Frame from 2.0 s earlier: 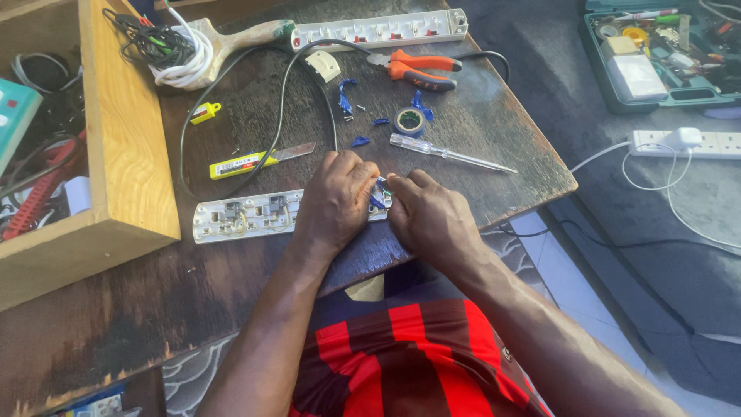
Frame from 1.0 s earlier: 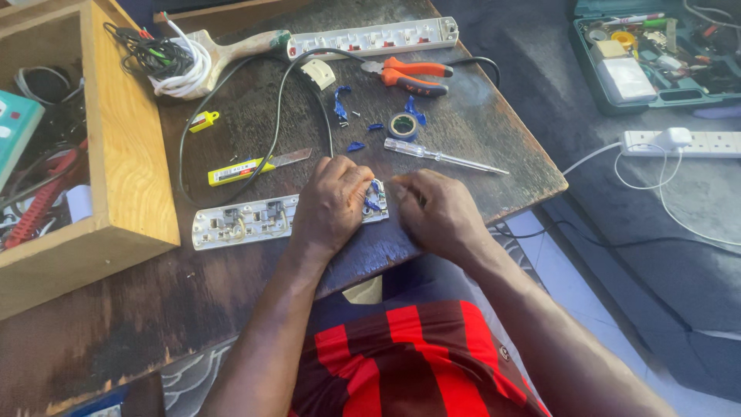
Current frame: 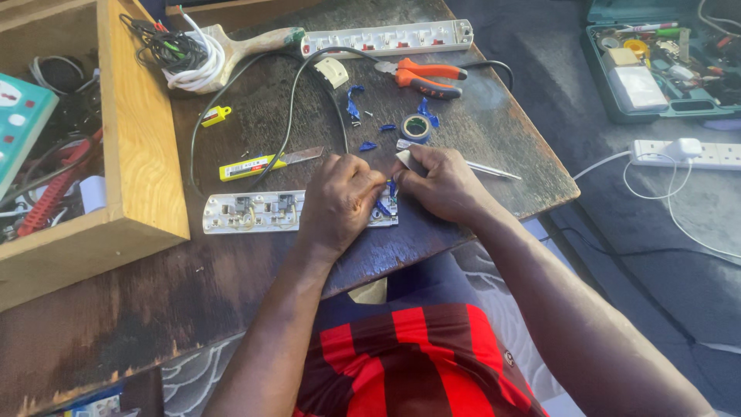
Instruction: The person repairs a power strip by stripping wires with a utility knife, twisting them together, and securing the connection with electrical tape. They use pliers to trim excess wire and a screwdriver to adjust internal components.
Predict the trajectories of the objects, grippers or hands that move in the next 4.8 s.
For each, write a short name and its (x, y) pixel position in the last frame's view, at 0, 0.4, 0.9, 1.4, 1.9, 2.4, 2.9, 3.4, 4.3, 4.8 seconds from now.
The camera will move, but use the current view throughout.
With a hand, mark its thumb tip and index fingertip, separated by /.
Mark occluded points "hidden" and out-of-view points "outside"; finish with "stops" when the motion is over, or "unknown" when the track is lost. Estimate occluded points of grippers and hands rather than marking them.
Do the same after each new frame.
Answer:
opened white power strip base with wiring: (299, 210) (298, 210) (297, 215) (297, 212) (285, 220) (283, 217) (285, 219) (280, 221) stops
loose utility knife blade: (408, 161) (406, 171) (418, 160) (418, 170) (429, 157) (414, 148) (405, 182) hidden hidden hidden
scrap of blue electrical tape: (393, 185) (391, 189) (399, 178) (392, 181) (405, 158) (384, 136) stops
left hand: (385, 190)/(383, 181) (385, 189)/(382, 181) (380, 186)/(373, 183) (380, 186)/(380, 178) (367, 196)/(362, 178) (342, 200)/(352, 201) (348, 183)/(353, 171) (347, 201)/(347, 193) (347, 190)/(345, 187) (358, 192)/(353, 195)
right hand: (395, 171)/(399, 170) (400, 180)/(411, 175) (407, 164)/(418, 167) (403, 191)/(399, 180) (417, 172)/(418, 158) (397, 156)/(414, 152) (407, 190)/(405, 160) (374, 196)/(361, 186) (370, 186)/(363, 173) (374, 189)/(394, 200)

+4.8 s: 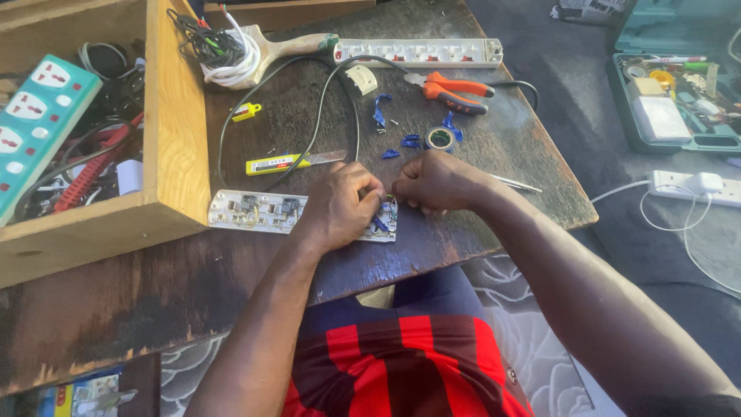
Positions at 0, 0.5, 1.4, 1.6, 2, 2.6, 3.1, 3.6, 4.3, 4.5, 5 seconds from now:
left hand: (382, 191)/(377, 194) (380, 191)/(375, 191) (380, 191)/(376, 190) (381, 191)/(377, 190) (381, 191)/(377, 191) (381, 189)/(379, 190) (331, 171)/(347, 149) (359, 188)/(362, 176) (384, 191)/(387, 189) (385, 183)/(387, 186) (384, 176)/(385, 173)
right hand: (397, 191)/(415, 203) (398, 189)/(399, 190) (394, 180)/(413, 205) (391, 188)/(407, 206) (404, 182)/(403, 195) (402, 198)/(404, 199) (409, 191)/(400, 186) (403, 184)/(410, 199) (411, 195)/(412, 196) (408, 195)/(411, 193) (412, 191)/(401, 189)

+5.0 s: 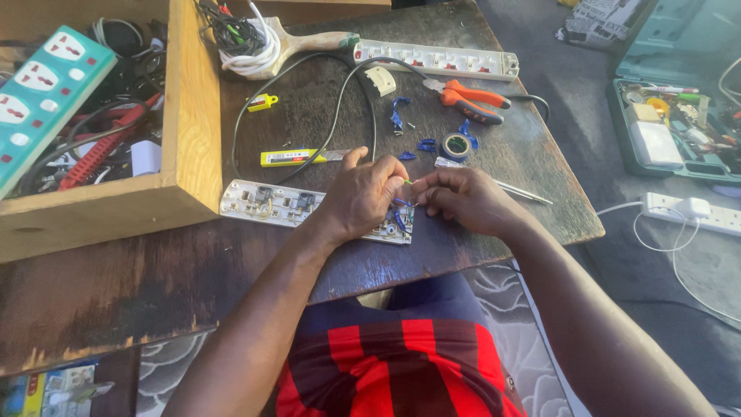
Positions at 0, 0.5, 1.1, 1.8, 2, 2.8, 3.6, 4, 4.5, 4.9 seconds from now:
left hand: (400, 180)/(400, 176) (396, 181)/(409, 157) (381, 181)/(387, 169) (404, 211)/(402, 202) (404, 206)/(400, 198) (404, 204)/(402, 194) (402, 198)/(400, 195) stops
right hand: (426, 196)/(413, 194) (420, 212)/(413, 202) (422, 205)/(424, 196) (419, 199)/(424, 218) (415, 202)/(423, 219) (422, 208)/(420, 198) (413, 213)/(417, 203) (416, 209)/(415, 202) (415, 203)/(419, 202) (413, 214)/(417, 199)

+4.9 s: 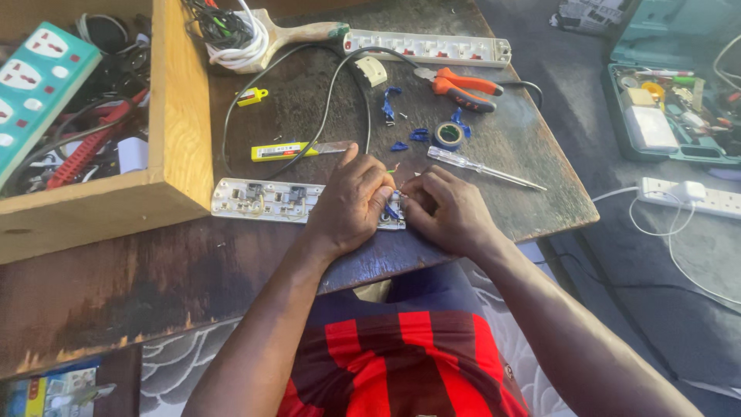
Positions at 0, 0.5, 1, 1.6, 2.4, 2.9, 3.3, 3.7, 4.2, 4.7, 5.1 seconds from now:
right hand: (407, 206)/(411, 191) (406, 203)/(412, 196) (409, 207)/(417, 195) (410, 216)/(418, 209) (410, 208)/(415, 202) (406, 201)/(419, 188) (406, 193)/(399, 177) (405, 192)/(395, 177) (402, 190)/(399, 182) (419, 191)/(414, 170) (403, 210)/(406, 197)

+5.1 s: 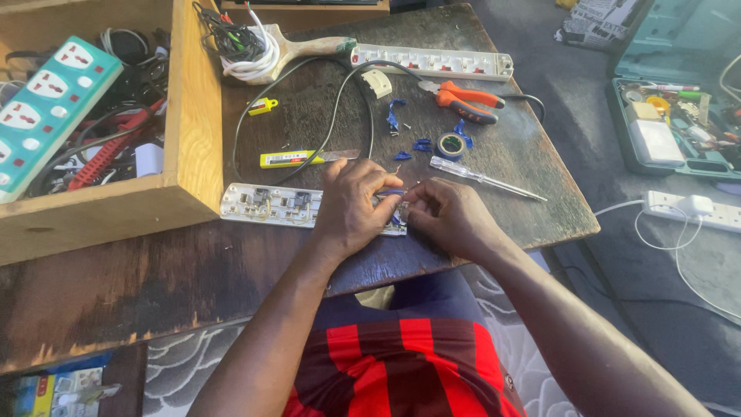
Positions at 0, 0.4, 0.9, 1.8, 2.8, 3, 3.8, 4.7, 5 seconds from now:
left hand: (397, 198)/(396, 186) (376, 189)/(392, 180) (380, 200)/(392, 189) (375, 176)/(373, 164) (393, 196)/(393, 190) (395, 195)/(398, 187) (396, 196)/(390, 194) (400, 192)/(395, 193) (403, 196)/(400, 194)
right hand: (407, 215)/(410, 203) (406, 214)/(409, 204) (410, 214)/(403, 201) (411, 198)/(403, 182) (410, 214)/(415, 202) (413, 210)/(420, 197) (408, 210)/(414, 194) (416, 207)/(419, 196) (417, 210)/(421, 201)

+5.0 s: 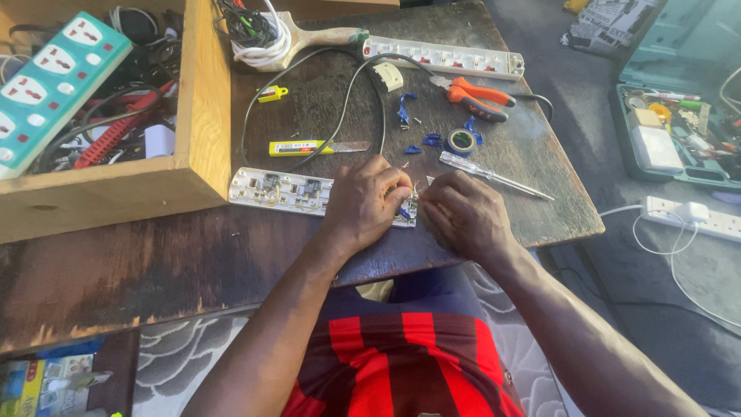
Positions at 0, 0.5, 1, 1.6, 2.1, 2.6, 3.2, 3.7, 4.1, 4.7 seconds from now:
right hand: (423, 207)/(428, 197) (426, 202)/(424, 191) (427, 201)/(425, 195) (424, 207)/(423, 191) (426, 199)/(422, 192) (427, 198)/(424, 192) (428, 199)/(430, 216) (428, 209)/(423, 197) (428, 215)/(420, 197) (417, 202)/(426, 199)

